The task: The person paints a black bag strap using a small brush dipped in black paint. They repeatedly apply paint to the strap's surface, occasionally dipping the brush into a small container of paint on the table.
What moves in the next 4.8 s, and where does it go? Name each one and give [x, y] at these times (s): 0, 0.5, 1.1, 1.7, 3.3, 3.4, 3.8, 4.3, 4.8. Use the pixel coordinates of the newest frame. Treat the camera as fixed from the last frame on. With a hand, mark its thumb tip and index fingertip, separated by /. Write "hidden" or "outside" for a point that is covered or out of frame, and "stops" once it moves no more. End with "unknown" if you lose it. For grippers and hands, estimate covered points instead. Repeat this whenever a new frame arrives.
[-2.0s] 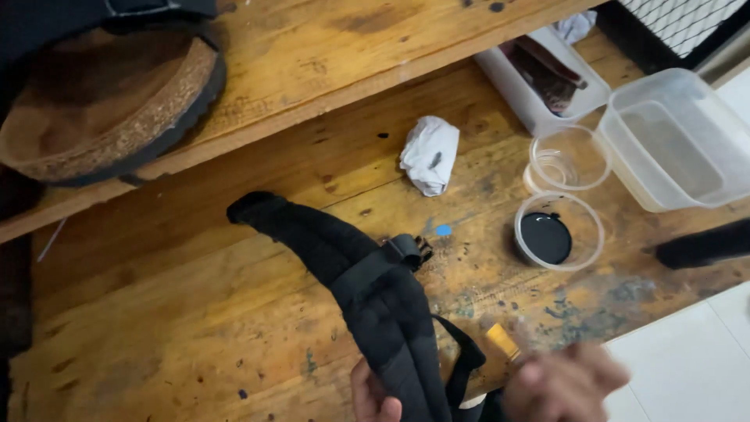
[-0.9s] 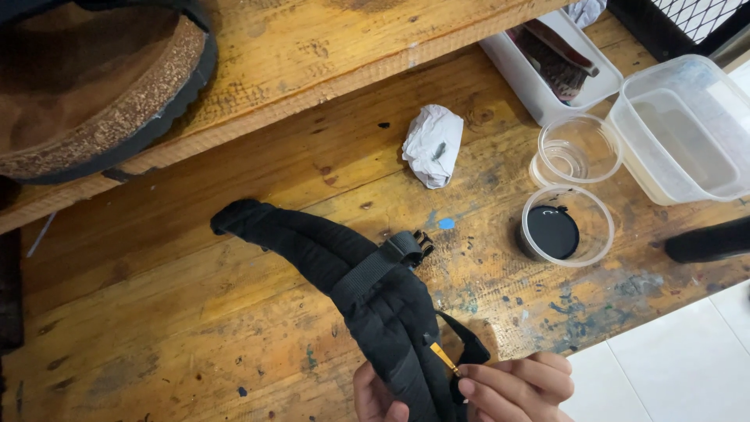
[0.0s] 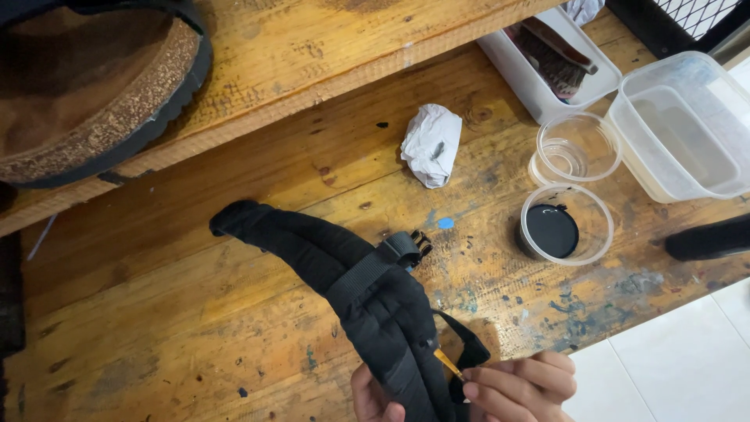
small paintbrush: [468, 382] [468, 383] [464, 390] [469, 387] [613, 248] [613, 246] [617, 250] [539, 369] [463, 402]
right hand: [495, 403]/[468, 382] [496, 412]/[467, 386] [469, 405]/[466, 389] [502, 420]/[468, 388] [599, 233]/[585, 236] [602, 230]/[586, 236] [604, 233]/[588, 238] [578, 354]/[555, 347] [469, 404]/[458, 395]

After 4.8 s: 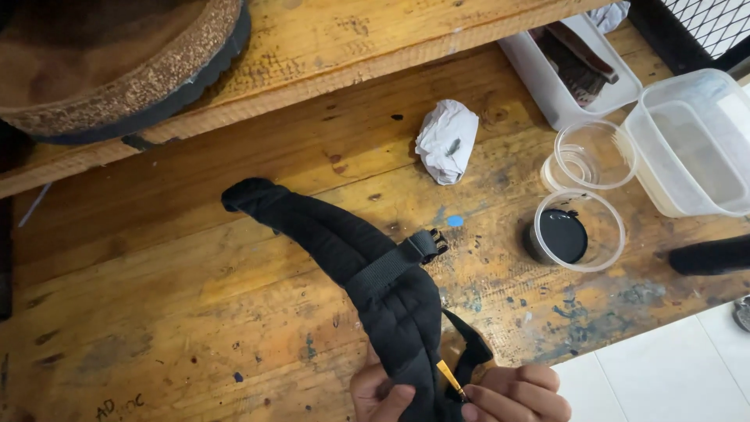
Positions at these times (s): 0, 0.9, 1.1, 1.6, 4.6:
black padded bag strap: [377, 280] [378, 280] [377, 281] [376, 281] [365, 267]
small paintbrush: [468, 401] [460, 394] [471, 405] [464, 393] [565, 377]
left hand: [405, 383]/[407, 363] [407, 380]/[412, 364] [405, 380]/[408, 356] [407, 379]/[410, 354] [403, 388]/[402, 340]
right hand: [474, 403]/[462, 394] [462, 395]/[459, 388] [484, 387]/[471, 388] [481, 395]/[467, 390] [600, 406]/[570, 379]

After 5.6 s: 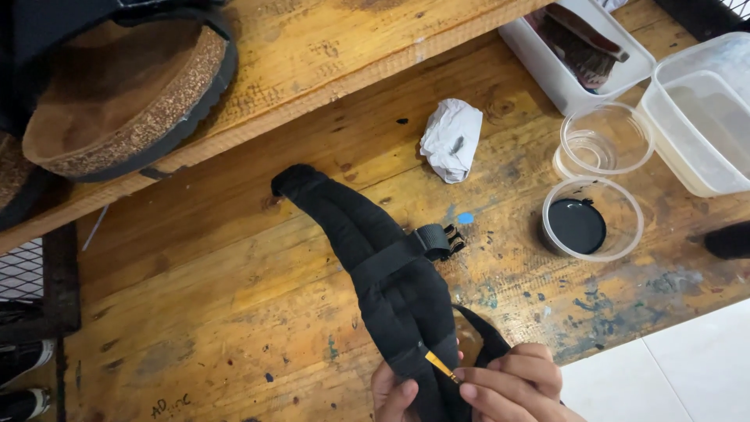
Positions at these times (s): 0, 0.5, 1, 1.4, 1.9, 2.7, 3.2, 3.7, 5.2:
small paintbrush: [462, 382] [468, 388] [472, 389] [468, 389] [473, 387] [461, 383] [470, 389] [466, 381] [667, 250]
left hand: [410, 382]/[428, 340] [410, 383]/[416, 340] [409, 382]/[422, 341] [406, 382]/[420, 341] [407, 381]/[425, 340] [409, 381]/[423, 340] [408, 384]/[417, 341] [408, 382]/[417, 341] [446, 358]/[460, 301]
right hand: [476, 393]/[468, 384] [481, 393]/[471, 384] [485, 393]/[479, 385] [485, 395]/[472, 384] [499, 407]/[478, 387] [486, 411]/[467, 387] [494, 410]/[474, 387] [502, 406]/[474, 387] [651, 233]/[636, 238]

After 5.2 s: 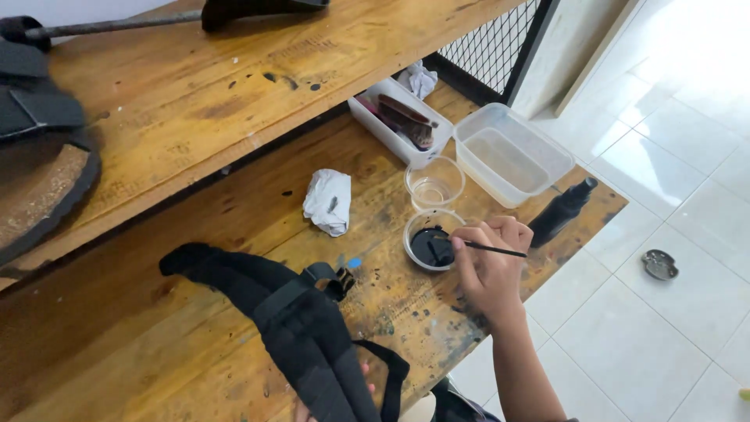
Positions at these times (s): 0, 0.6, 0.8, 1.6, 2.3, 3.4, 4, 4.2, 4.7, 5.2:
black padded bag strap: [288, 311] [294, 309] [295, 310] [305, 311] [293, 314] stops
small paintbrush: [473, 245] [466, 243] [467, 243] [375, 402] [365, 401] [358, 401] [362, 404] [365, 412] [364, 409] [366, 400]
left hand: [348, 382]/[356, 330] [343, 381]/[358, 334] [341, 384]/[358, 339] [329, 421]/[339, 376] [314, 420]/[342, 370] stops
right hand: [460, 235]/[456, 242] [454, 234]/[453, 241] [455, 234]/[454, 241] [390, 417]/[383, 401] [365, 401]/[365, 397] [367, 418]/[361, 399] [370, 418]/[363, 402] [367, 420]/[363, 407] [368, 415]/[367, 404] [375, 409]/[372, 396]

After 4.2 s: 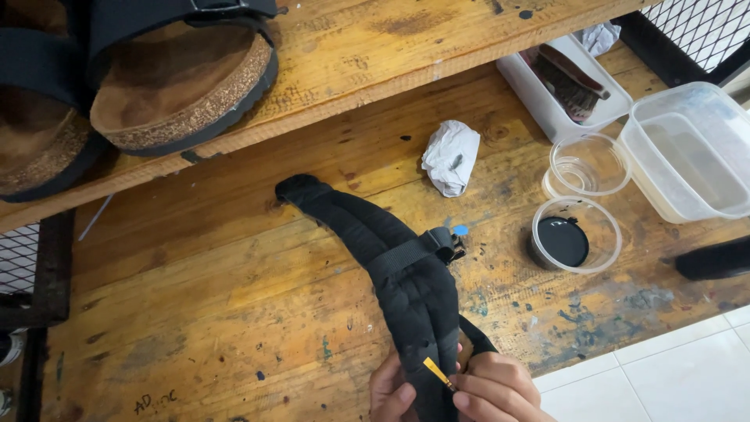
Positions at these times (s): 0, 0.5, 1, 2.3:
small paintbrush: [456, 392] [461, 391] [471, 386] [460, 380]
right hand: [456, 401]/[454, 386] [464, 399]/[465, 388] [481, 401]/[476, 384] [465, 397]/[462, 379]

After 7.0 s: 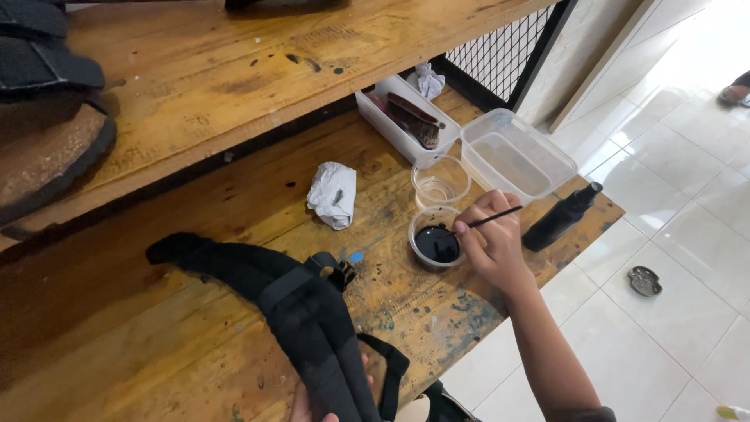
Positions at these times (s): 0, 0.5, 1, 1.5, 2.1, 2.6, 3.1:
small paintbrush: [473, 224] [475, 222] [474, 220] [481, 222] [497, 232] [476, 232] [475, 228]
right hand: [461, 220]/[457, 231] [462, 217]/[457, 230] [461, 216]/[459, 229] [465, 215]/[457, 230] [477, 222]/[467, 234] [461, 225]/[458, 235] [459, 224]/[457, 235]

